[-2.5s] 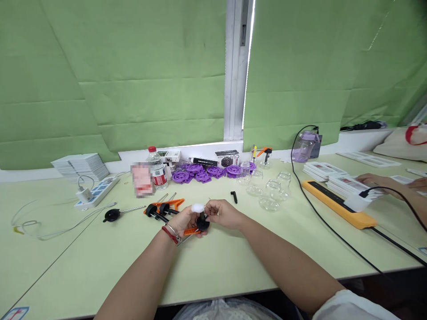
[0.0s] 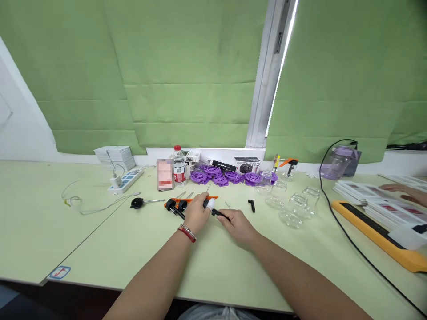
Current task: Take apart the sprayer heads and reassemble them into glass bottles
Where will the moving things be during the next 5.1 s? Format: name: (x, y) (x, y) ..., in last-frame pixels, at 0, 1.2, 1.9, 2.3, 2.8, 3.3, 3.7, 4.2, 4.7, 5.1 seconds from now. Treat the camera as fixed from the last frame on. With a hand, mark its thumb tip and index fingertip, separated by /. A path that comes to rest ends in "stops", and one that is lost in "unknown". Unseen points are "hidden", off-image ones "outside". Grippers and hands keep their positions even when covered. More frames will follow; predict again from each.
black sprayer head with orange trigger: (209, 205) (184, 204) stops
black sprayer head with metal tube: (137, 203) (137, 203) (135, 197) (125, 194) (173, 191) (217, 203) (216, 204) (219, 208) (219, 209) (223, 212)
orange trigger lever: (196, 203) (196, 203) (196, 203) (192, 205) (222, 196) (245, 201) (243, 204) (232, 205) (229, 205) (225, 208)
left hand: (212, 200)/(210, 194) (161, 199)/(158, 194) (144, 198)/(136, 195) (138, 193)/(125, 193) (185, 195)/(180, 188) (221, 208)/(219, 200) (222, 213)/(219, 202) (228, 216)/(222, 205) (228, 219)/(223, 206) (230, 218)/(227, 208)
right hand: (219, 216)/(221, 224) (241, 206)/(238, 203) (219, 209)/(212, 203) (197, 213)/(187, 209) (220, 196)/(222, 194) (246, 200)/(245, 197) (245, 198)/(238, 199) (237, 208)/(234, 203) (235, 210)/(232, 204) (230, 217)/(228, 207)

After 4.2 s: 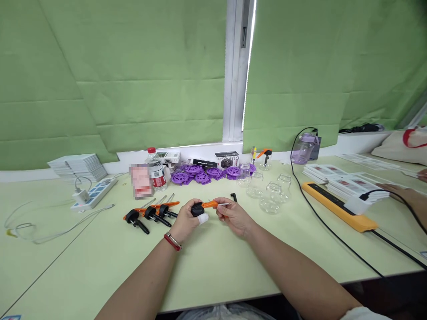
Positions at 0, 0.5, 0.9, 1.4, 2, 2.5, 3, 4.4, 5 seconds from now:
black sprayer head with metal tube: (197, 210) (198, 211) (201, 213) (198, 214) (189, 208) (190, 209) (196, 212) (214, 228) (213, 227)
orange trigger lever: (211, 204) (209, 205) (205, 209) (204, 208) (197, 201) (198, 202) (205, 207) (225, 227) (225, 228)
left hand: (210, 216)/(204, 205) (210, 218)/(204, 207) (211, 218)/(208, 207) (199, 203)/(204, 204) (187, 197)/(192, 200) (189, 198)/(192, 201) (195, 200)/(199, 205) (213, 210)/(220, 222) (210, 209)/(221, 222)
right hand: (217, 206)/(215, 201) (216, 209)/(213, 203) (211, 217)/(209, 206) (214, 214)/(212, 202) (217, 211)/(214, 215) (220, 222)/(212, 224) (217, 213)/(214, 208) (216, 205)/(213, 202) (216, 205)/(213, 205)

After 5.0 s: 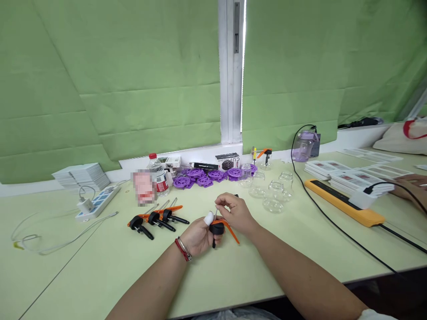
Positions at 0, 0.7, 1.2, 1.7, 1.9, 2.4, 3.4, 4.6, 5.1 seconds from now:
black sprayer head with metal tube: (217, 228) (215, 227) (210, 221) (207, 227) (195, 214) stops
orange trigger lever: (230, 228) (228, 230) (214, 216) (205, 207) (202, 204) (197, 202) (196, 201) (199, 201) (200, 202)
black L-shaped nozzle: (237, 196) (237, 196) (237, 196) (237, 196) (237, 196) (237, 196) (235, 198) (216, 215) (214, 218)
left hand: (213, 210)/(225, 223) (211, 209)/(218, 223) (204, 208)/(216, 215) (214, 217)/(215, 217) (203, 205)/(202, 207) (196, 201)/(196, 207) (198, 203)/(197, 205) (205, 217)/(200, 206) (205, 218)/(199, 208)
right hand: (218, 206)/(216, 206) (214, 215)/(211, 217) (217, 223)/(205, 221) (213, 221)/(204, 209) (223, 202)/(219, 194) unknown

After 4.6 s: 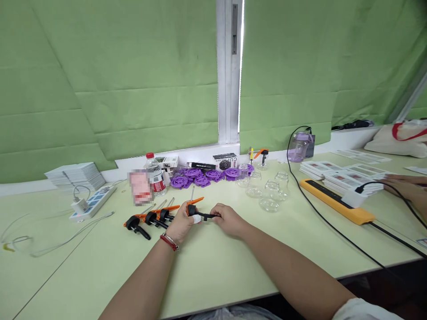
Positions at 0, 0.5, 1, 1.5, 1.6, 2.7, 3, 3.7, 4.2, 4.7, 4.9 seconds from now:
black sprayer head with metal tube: (191, 210) (192, 211) (191, 208) (195, 199) (196, 199) (203, 207) (204, 207) (206, 218) (203, 229) stops
orange trigger lever: (197, 201) (197, 202) (198, 202) (194, 205) (194, 207) hidden hidden (193, 237) stops
black L-shaped nozzle: (213, 215) (211, 217) (207, 220) (207, 227) (210, 229) (213, 230) (213, 230) hidden hidden hidden hidden
left hand: (203, 217)/(197, 206) (203, 218)/(197, 208) (198, 214)/(191, 201) (210, 217)/(194, 190) (211, 222)/(195, 189) (216, 238)/(205, 194) (217, 235)/(208, 197) (208, 229)/(209, 205) (205, 219)/(209, 217) (204, 213)/(211, 214) (205, 213)/(212, 213)
right hand: (215, 219)/(211, 219) (214, 221)/(211, 222) (209, 226)/(199, 219) (202, 222)/(197, 213) (203, 220)/(198, 214) (207, 219)/(205, 223) (207, 219)/(204, 221) (221, 212)/(219, 212) (222, 211)/(218, 212) (222, 212)/(219, 214) (217, 212)/(214, 210)

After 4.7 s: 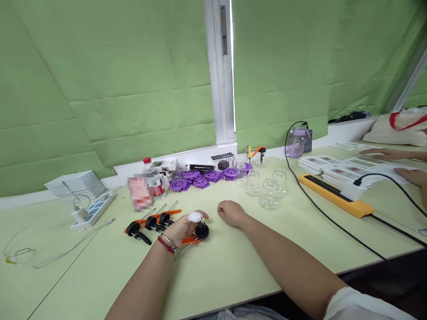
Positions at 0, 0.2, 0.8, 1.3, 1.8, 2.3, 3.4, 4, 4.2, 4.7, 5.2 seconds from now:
right hand: (222, 213)/(219, 215) (216, 213)/(213, 212) (204, 221)/(203, 221) (205, 224)/(202, 224) (202, 226)/(201, 223) (201, 226)/(202, 223) (201, 226)/(203, 223) (202, 225)/(204, 223) (202, 224)/(205, 225) (203, 224)/(202, 222) (204, 227)/(199, 221)

